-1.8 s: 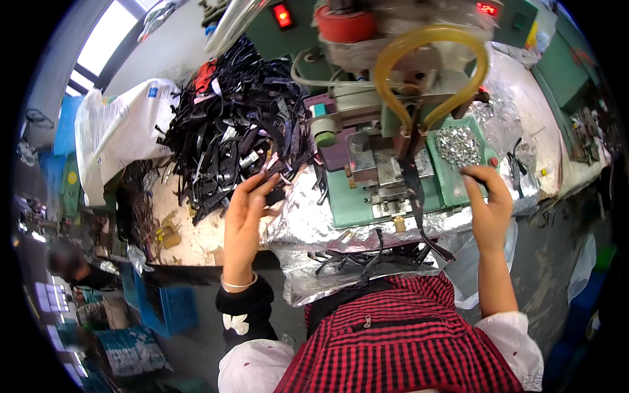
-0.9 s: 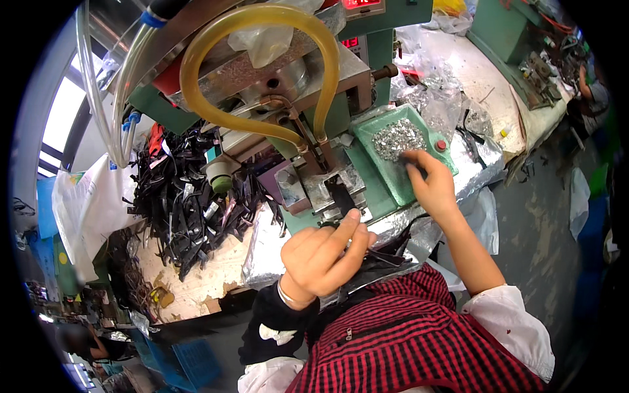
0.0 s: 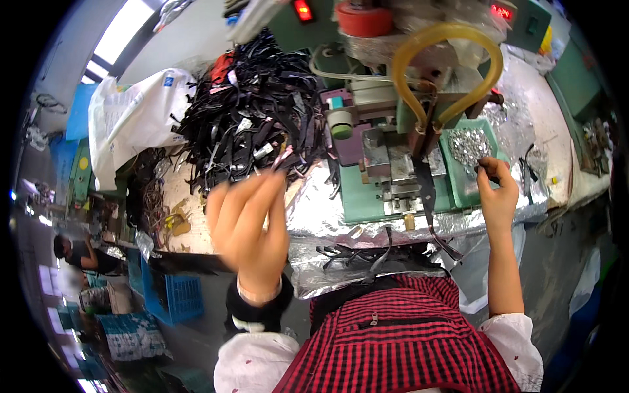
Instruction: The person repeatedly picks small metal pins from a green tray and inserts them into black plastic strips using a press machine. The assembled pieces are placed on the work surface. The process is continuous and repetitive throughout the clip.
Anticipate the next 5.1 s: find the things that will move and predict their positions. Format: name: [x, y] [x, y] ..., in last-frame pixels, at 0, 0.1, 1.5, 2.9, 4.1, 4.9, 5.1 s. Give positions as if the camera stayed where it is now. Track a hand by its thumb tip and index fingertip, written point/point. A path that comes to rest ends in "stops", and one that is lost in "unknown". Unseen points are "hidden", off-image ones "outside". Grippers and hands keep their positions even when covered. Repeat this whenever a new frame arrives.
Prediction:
black strip: hidden hidden [401, 182] [417, 200] hidden hidden hidden
black strip: hidden hidden hidden hidden [421, 187] [423, 202] [423, 202]
left hand: [278, 186]/[280, 176] [290, 170]/[291, 158] [410, 216]/[420, 208] [296, 158]/[286, 156] [420, 218]/[429, 213] [319, 225]/[317, 216] [258, 173]/[251, 170]
right hand: [481, 170]/[483, 162] [474, 163]/[476, 154] [455, 168]/[453, 146] [482, 176]/[483, 168] [445, 172]/[451, 117] [471, 174]/[474, 171] [473, 161]/[474, 154]

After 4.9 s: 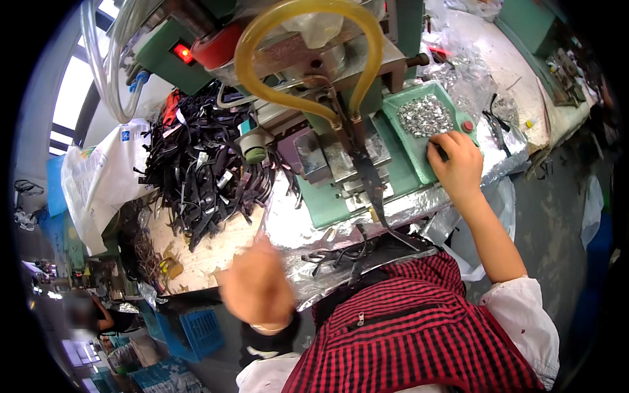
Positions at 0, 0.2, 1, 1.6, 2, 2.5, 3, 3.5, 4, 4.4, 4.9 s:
black strip: hidden hidden [250, 193] [360, 172] [368, 172] [374, 191] [374, 191] [374, 191] hidden hidden hidden
black strip: hidden hidden hidden hidden hidden hidden hidden [250, 207] [285, 182] [368, 174] [372, 191]
left hand: [278, 241]/[270, 234] [224, 200]/[217, 198] [242, 201]/[243, 199] [365, 209]/[368, 199] [382, 203]/[381, 199] [256, 241]/[252, 237] [237, 192]/[233, 187] [237, 195]/[242, 192] [276, 182]/[275, 178] [378, 203]/[386, 201] [295, 265]/[293, 257]
right hand: [434, 145]/[436, 141] [433, 131]/[432, 124] [366, 142]/[374, 108] [411, 153]/[410, 126] [450, 133]/[447, 124] [440, 147]/[442, 141] [456, 152]/[455, 143] [368, 139]/[375, 116] [361, 182]/[365, 113] [452, 117]/[460, 93] [437, 148]/[440, 143]

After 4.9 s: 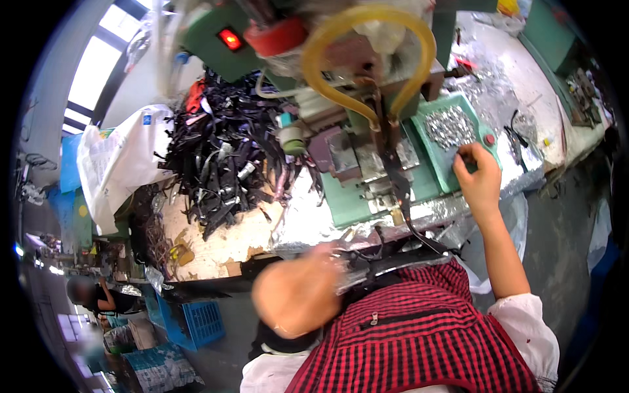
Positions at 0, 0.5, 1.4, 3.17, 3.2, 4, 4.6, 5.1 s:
black strip: hidden hidden [276, 167] [403, 188] [403, 188] hidden hidden hidden
black strip: hidden hidden hidden hidden hidden [307, 199] [400, 174] [403, 193]
left hand: [318, 258]/[319, 250] [261, 193]/[260, 186] [253, 169]/[262, 160] [279, 190]/[270, 188] [279, 193]/[271, 192] [286, 207]/[282, 193] [403, 207]/[407, 205] [286, 202]/[281, 196]
right hand: [461, 158]/[463, 154] [473, 156]/[473, 148] [386, 150]/[398, 109] [463, 152]/[463, 145] [471, 157]/[472, 150] [390, 159]/[401, 112] [473, 148]/[476, 133] [467, 154]/[468, 147]

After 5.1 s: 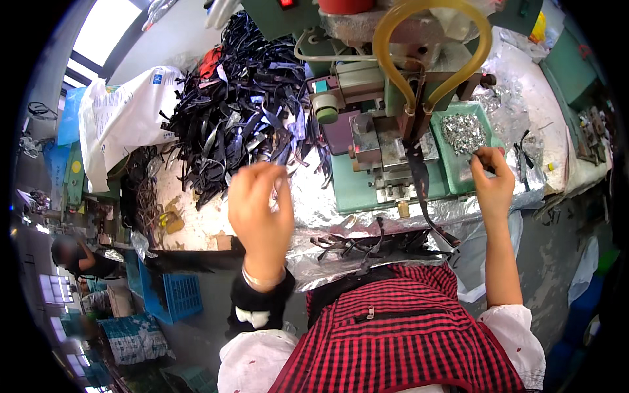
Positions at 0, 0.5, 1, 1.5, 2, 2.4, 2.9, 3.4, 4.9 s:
black strip: hidden [267, 168] [278, 165] [412, 158] [417, 165] [418, 183] [418, 183] [418, 183] hidden
black strip: hidden hidden hidden hidden hidden hidden hidden [286, 173] [413, 182]
left hand: [289, 183]/[285, 176] [263, 177]/[257, 171] [273, 168]/[279, 168] [396, 193]/[400, 179] [415, 196]/[422, 192] [338, 229]/[344, 221] [268, 184]/[260, 178] [287, 165]/[283, 165] [235, 195]/[236, 186]
right hand: [473, 160]/[474, 153] [488, 174]/[490, 167] [414, 140]/[423, 117] [427, 166]/[429, 117] [476, 162]/[475, 151] [472, 166]/[475, 162] [478, 166]/[479, 158] [418, 134]/[421, 118] [472, 154]/[472, 146]

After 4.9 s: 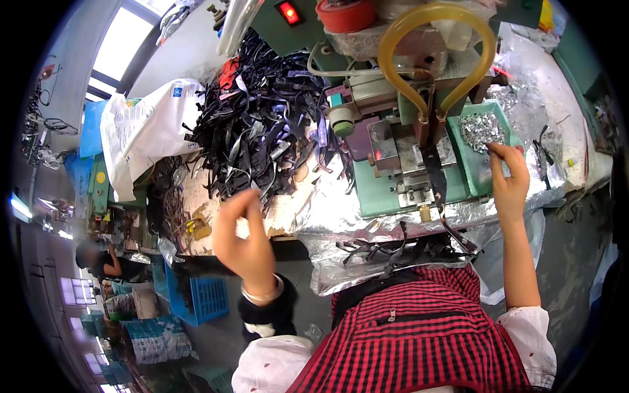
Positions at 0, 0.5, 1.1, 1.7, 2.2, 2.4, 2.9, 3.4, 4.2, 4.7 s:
black strip: [437, 185] [437, 185] [427, 192] hidden hidden hidden hidden hidden hidden hidden
black strip: hidden [304, 174] [335, 165] [432, 169] [434, 187] [438, 189] [438, 189] [438, 189] hidden hidden
black strip: hidden hidden hidden hidden hidden hidden [295, 159] [311, 188] [344, 131] [340, 135]
left hand: [262, 200]/[262, 193] [296, 178]/[298, 171] [315, 167]/[316, 160] [430, 202]/[440, 199] [407, 230]/[422, 221] [307, 187]/[311, 181] [293, 159]/[290, 146] [291, 167]/[307, 172] [319, 121]/[311, 116] [315, 128]/[318, 128]
right hand: [494, 155]/[493, 147] [504, 170]/[506, 163] [429, 147]/[442, 115] [502, 158]/[498, 144] [490, 164]/[493, 161] [493, 159]/[495, 151] [515, 183]/[517, 175] [435, 144]/[441, 121] [422, 146]/[443, 100] [425, 146]/[445, 100]

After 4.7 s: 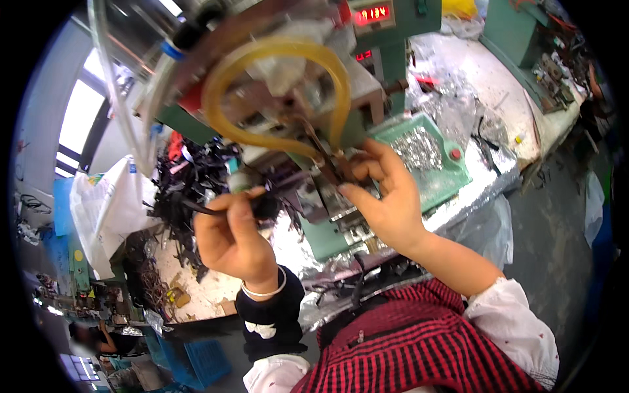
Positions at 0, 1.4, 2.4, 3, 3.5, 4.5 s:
black strip: [260, 205] [364, 226] [364, 226] hidden hidden hidden
black strip: hidden hidden [267, 242] [264, 247] [261, 214] [357, 209]
left hand: [240, 204]/[243, 202] [246, 249]/[238, 235] [248, 223]/[267, 226] [230, 245]/[231, 232] [240, 213]/[239, 208] [368, 235]/[370, 229]
right hand: [346, 189]/[358, 140] [429, 165]/[427, 158] [358, 182]/[368, 148] [351, 188]/[360, 151] [342, 189]/[353, 148] [429, 180]/[433, 173]

